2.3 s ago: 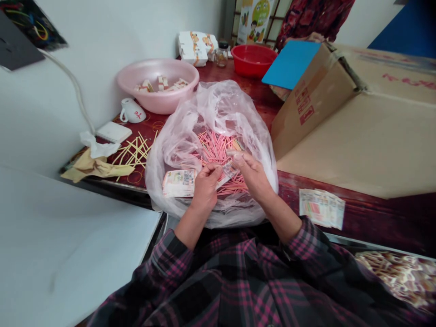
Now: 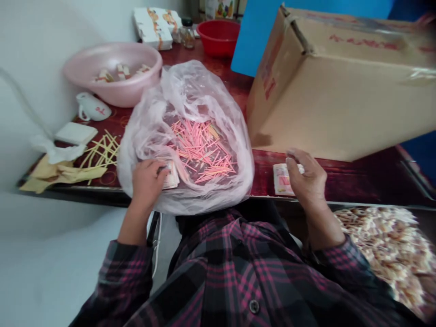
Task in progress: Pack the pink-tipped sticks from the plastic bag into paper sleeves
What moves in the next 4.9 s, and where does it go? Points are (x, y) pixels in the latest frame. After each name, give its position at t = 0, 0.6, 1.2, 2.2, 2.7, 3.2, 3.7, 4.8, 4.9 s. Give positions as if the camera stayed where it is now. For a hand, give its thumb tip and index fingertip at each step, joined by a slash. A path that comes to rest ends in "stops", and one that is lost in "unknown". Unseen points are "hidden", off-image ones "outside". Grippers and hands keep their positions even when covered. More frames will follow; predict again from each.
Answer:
printed paper sleeve: (283, 179) (267, 182) stops
printed paper sleeve: (166, 174) (181, 166) (203, 166) (215, 201) (215, 200) (211, 198) (203, 179) (205, 173) (206, 175)
bunch of pink-tipped sticks: hidden hidden hidden hidden (213, 161) (220, 141) (220, 144) (225, 144) (218, 149)
left hand: (166, 169)/(166, 168) (185, 163)/(185, 165) (203, 163)/(202, 158) (216, 197)/(215, 203) (215, 197)/(215, 201) (211, 190)/(211, 197) (202, 176)/(202, 178) (206, 165)/(200, 170) (206, 164)/(199, 169)
right hand: (286, 160)/(282, 152) (196, 163)/(196, 167) (202, 156)/(217, 167) (209, 174)/(211, 170) (213, 164)/(209, 167) (214, 143)/(215, 148) (214, 148)/(216, 151) (216, 145)/(209, 144) (212, 148)/(206, 148)

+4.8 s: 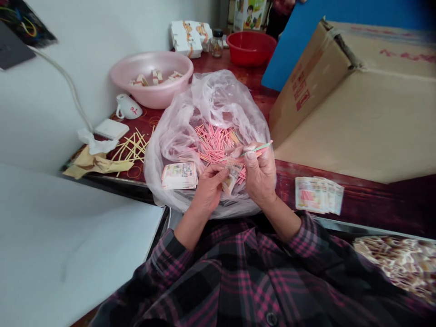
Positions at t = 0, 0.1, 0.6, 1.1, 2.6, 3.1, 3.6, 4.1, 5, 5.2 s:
printed paper sleeve: (231, 177) (231, 179) (228, 169) (236, 169) (303, 190) stops
printed paper sleeve: (180, 175) (180, 175) (180, 175) (180, 175) (194, 167) (232, 191) (220, 183) (224, 187) stops
bunch of pink-tipped sticks: (255, 151) (247, 155) hidden hidden hidden hidden hidden hidden hidden hidden
left hand: (231, 169)/(222, 173) (231, 169)/(222, 173) (227, 162)/(218, 166) (238, 171)/(231, 163) (192, 164)/(193, 168) (232, 193)/(231, 183) (217, 180)/(215, 189) (220, 182)/(219, 187) stops
right hand: (247, 151)/(237, 149) (242, 153)/(233, 153) (235, 155)/(230, 150) (232, 163)/(231, 162) (226, 170)/(224, 170) (239, 189)/(239, 190) (225, 168)/(230, 177) (220, 159)/(221, 158) (235, 148)/(235, 155) (239, 151)/(238, 156)

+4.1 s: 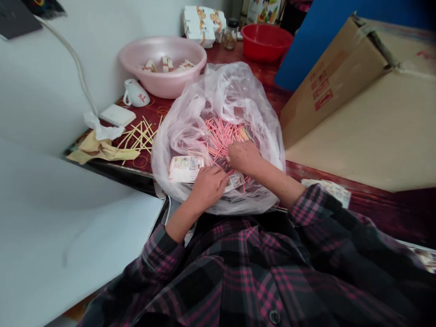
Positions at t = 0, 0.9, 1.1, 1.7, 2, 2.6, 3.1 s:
printed paper sleeve: (232, 183) (232, 182) (233, 181) (242, 189) (242, 188) (229, 162) (240, 155)
bunch of pink-tipped sticks: hidden (252, 142) (256, 143) (250, 158) (248, 164) (266, 139) (259, 145)
left hand: (227, 177)/(226, 183) (225, 178)/(226, 183) (226, 177)/(226, 182) (235, 182)/(232, 192) (235, 183)/(233, 191) (229, 161)/(222, 164) (237, 155)/(230, 160)
right hand: (228, 154)/(229, 154) (245, 144)/(245, 151) (250, 147)/(249, 152) (250, 171)/(244, 169) (250, 164)/(247, 168) (256, 141)/(253, 147) (249, 147)/(246, 151)

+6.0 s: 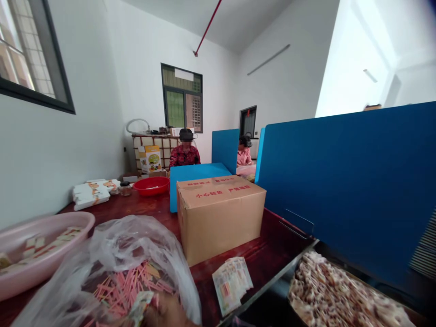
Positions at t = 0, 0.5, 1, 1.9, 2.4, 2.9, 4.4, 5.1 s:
printed paper sleeve: (140, 307) (135, 321) outside outside outside outside (152, 315) (169, 314)
bunch of pink-tipped sticks: hidden hidden (156, 296) (169, 271) (147, 290) (144, 298) hidden hidden

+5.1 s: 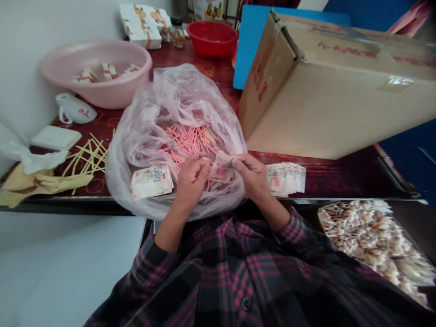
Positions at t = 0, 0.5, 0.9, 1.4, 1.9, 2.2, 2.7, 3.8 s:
printed paper sleeve: (221, 169) (269, 179) hidden hidden hidden hidden hidden hidden
printed paper sleeve: (151, 181) (151, 181) (151, 181) (151, 181) (151, 181) (151, 181) (157, 184) (188, 180)
left hand: (208, 165)/(211, 164) (158, 174)/(159, 171) (184, 177)/(184, 173) (220, 196)/(222, 199) (218, 199)/(222, 202) (220, 200)/(223, 204) (159, 177)/(163, 171) (194, 180)/(193, 173)
right hand: (232, 158)/(229, 159) (261, 162)/(256, 154) (228, 170)/(220, 168) (212, 161)/(204, 159) (205, 164)/(194, 156) (200, 177)/(200, 179) (205, 164)/(200, 163) (195, 180)/(192, 176)

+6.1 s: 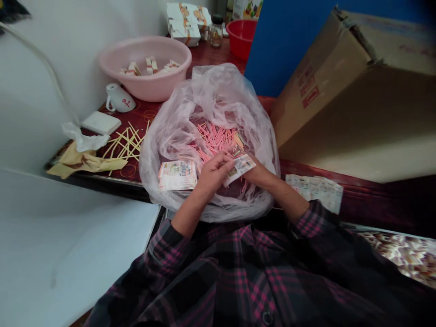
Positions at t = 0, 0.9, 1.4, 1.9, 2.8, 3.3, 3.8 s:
printed paper sleeve: (238, 169) (231, 185) (225, 173) (226, 153) (234, 158) (227, 152) (223, 157)
bunch of pink-tipped sticks: hidden (227, 149) (236, 140) (245, 139) (248, 149) (249, 142) hidden
left hand: (234, 159)/(232, 167) (226, 178)/(227, 185) (220, 167)/(219, 174) (222, 150)/(227, 150) (231, 150)/(224, 157) (223, 151)/(222, 155) (219, 149)/(225, 152)
right hand: (228, 159)/(232, 163) (225, 152)/(227, 151) (230, 141)/(230, 148) (227, 136)/(226, 145) (234, 148)/(234, 153) (233, 137)/(231, 143) unknown

